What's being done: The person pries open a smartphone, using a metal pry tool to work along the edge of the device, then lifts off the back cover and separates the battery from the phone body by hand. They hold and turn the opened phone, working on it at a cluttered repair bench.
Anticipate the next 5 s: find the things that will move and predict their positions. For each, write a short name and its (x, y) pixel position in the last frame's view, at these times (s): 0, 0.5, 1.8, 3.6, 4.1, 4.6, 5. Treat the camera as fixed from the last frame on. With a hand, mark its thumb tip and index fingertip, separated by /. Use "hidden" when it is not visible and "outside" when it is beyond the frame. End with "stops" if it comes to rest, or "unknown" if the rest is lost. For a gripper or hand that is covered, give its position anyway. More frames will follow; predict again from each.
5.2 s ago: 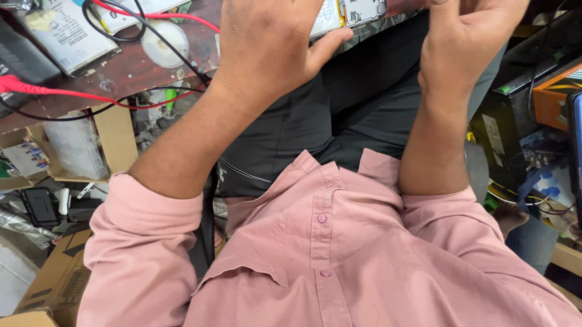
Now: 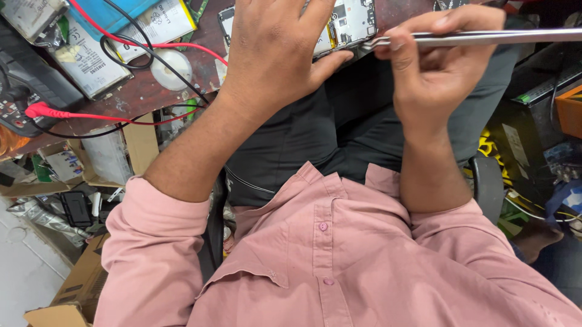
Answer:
opened smartphone with white battery: hidden (288, 20) (268, 23) (269, 69) (289, 81) (300, 85) (244, 65)
curved metal tweezers: (473, 38) (449, 41) (398, 68) (402, 99) (458, 74) (470, 108) (385, 84)
right hand: (398, 31)/(443, 28) (373, 29)/(419, 24) (343, 45)/(387, 43) (357, 85)/(391, 73) (388, 65)/(458, 33) (416, 88)/(455, 70) (335, 90)/(343, 75)

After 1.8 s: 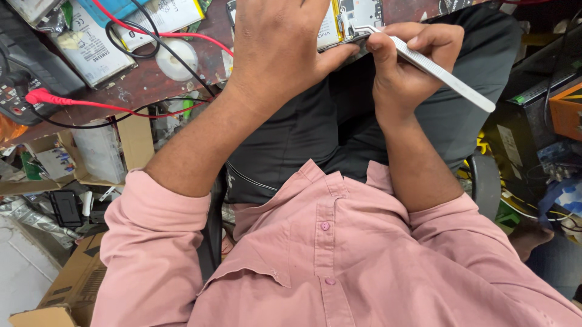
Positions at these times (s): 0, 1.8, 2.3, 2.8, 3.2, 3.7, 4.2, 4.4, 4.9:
opened smartphone with white battery: (307, 18) (304, 63) (324, 75) (334, 79) (274, 59) (240, 52) (234, 40) (234, 49) (234, 43)
curved metal tweezers: (427, 66) (431, 96) (484, 73) (499, 105) (414, 81) (364, 81) (330, 61) (320, 50) (309, 33)
silver motherboard cover plate: (364, 15) (364, 15) (364, 15) (364, 15) (364, 15) (364, 15) (266, 25) (255, 21) (244, 8)
left hand: (343, 53)/outside (329, 85)/(320, 32) (354, 95)/(346, 42) (351, 103)/(355, 46) (271, 89)/(270, 41) (249, 76)/(231, 51) (235, 77)/(223, 40) (243, 83)/(237, 39) (242, 71)/(248, 21)
right hand: (376, 42)/(417, 42) (389, 80)/(420, 71) (416, 64)/(485, 35) (450, 84)/(485, 69) (368, 84)/(378, 70) (329, 101)/(354, 73) (312, 89)/(326, 58) (305, 77)/(310, 49) (291, 72)/(298, 42)

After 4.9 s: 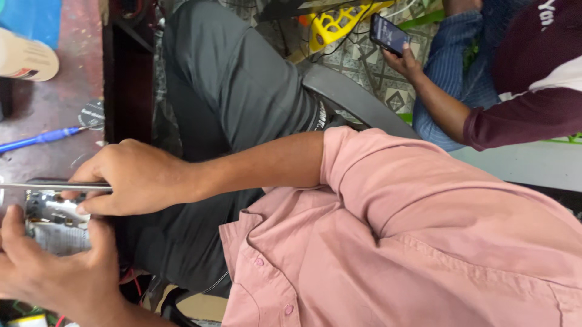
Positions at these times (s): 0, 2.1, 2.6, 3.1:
opened smartphone with white battery: (58, 238) (86, 143) (82, 149) (89, 161)
curved metal tweezers: (59, 186) hidden (124, 27) outside
left hand: (92, 233)/(41, 224) (141, 125)/(86, 132) (112, 133)/(72, 142) (75, 121)/(52, 120)

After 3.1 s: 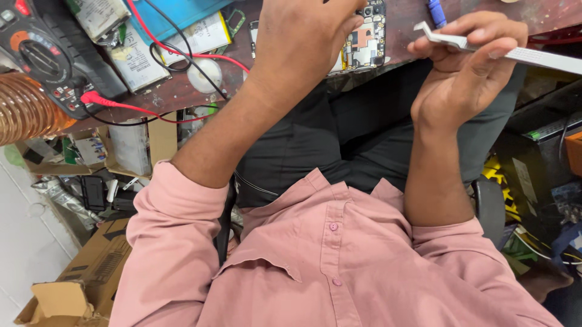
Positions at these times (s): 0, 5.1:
opened smartphone with white battery: (318, 40) (336, 27)
curved metal tweezers: (505, 52) (449, 24)
right hand: (497, 49)/(476, 34) (418, 41)/(425, 40)

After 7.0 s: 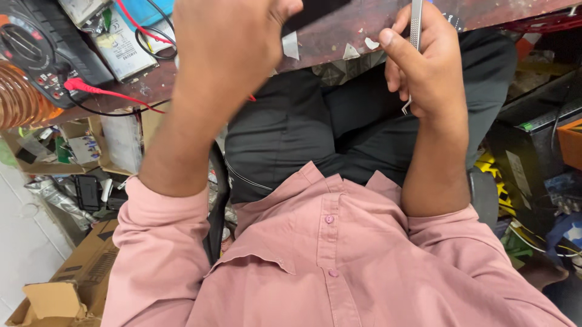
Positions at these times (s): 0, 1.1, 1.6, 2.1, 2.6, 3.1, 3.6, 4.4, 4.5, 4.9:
opened smartphone with white battery: (305, 11) (306, 26) (316, 30) (324, 30) (319, 24) (310, 21) (285, 42) stops
curved metal tweezers: (415, 32) (429, 32) (442, 27) (452, 26) (450, 31) (412, 46) (420, 83) (433, 139) (441, 119) (431, 119)
left hand: (297, 0)/(278, 2) (352, 20)/(337, 15) (360, 22)/(348, 14) (360, 29)/(359, 5) (364, 63)/(347, 15) (347, 66)/(335, 51) (391, 105)/(368, 93) (429, 220)/(428, 213) (458, 258)/(494, 262) (522, 308)/outside
right hand: (385, 33)/(399, 34) (392, 17)/(419, 21) (406, 16)/(430, 19) (413, 21)/(438, 28) (409, 33)/(431, 43) (373, 44)/(394, 56) (350, 45)/(349, 40) (433, 182)/(404, 153) (434, 160)/(408, 138) (433, 150)/(406, 130)

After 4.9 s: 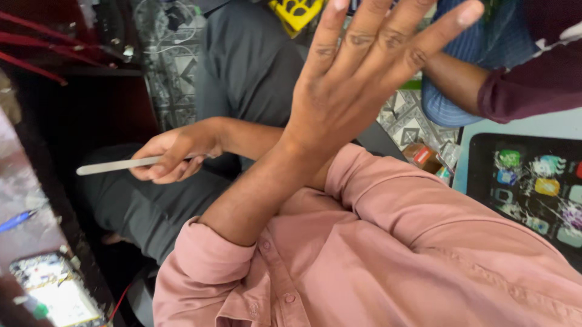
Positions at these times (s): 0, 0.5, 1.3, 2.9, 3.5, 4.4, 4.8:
opened smartphone with white battery: (56, 295) (56, 295) (56, 295) (56, 295) (60, 282) (66, 287) (70, 268)
curved metal tweezers: (132, 163) (128, 160) (119, 174) (168, 56) (152, 65) (61, 188) outside
left hand: (389, 47)/(451, 19) (370, 51)/(428, 37) (423, 88)/(452, 38) (296, 160)/(284, 120) (110, 258)/(26, 291) (92, 281)/(38, 307) (67, 276)/(36, 295)
right hand: (160, 166)/(161, 167) (154, 176)/(156, 177) (145, 196)/(157, 194) (178, 50)/(193, 91) (133, 77)/(139, 64) (47, 205)/(36, 186) (6, 266)/outside

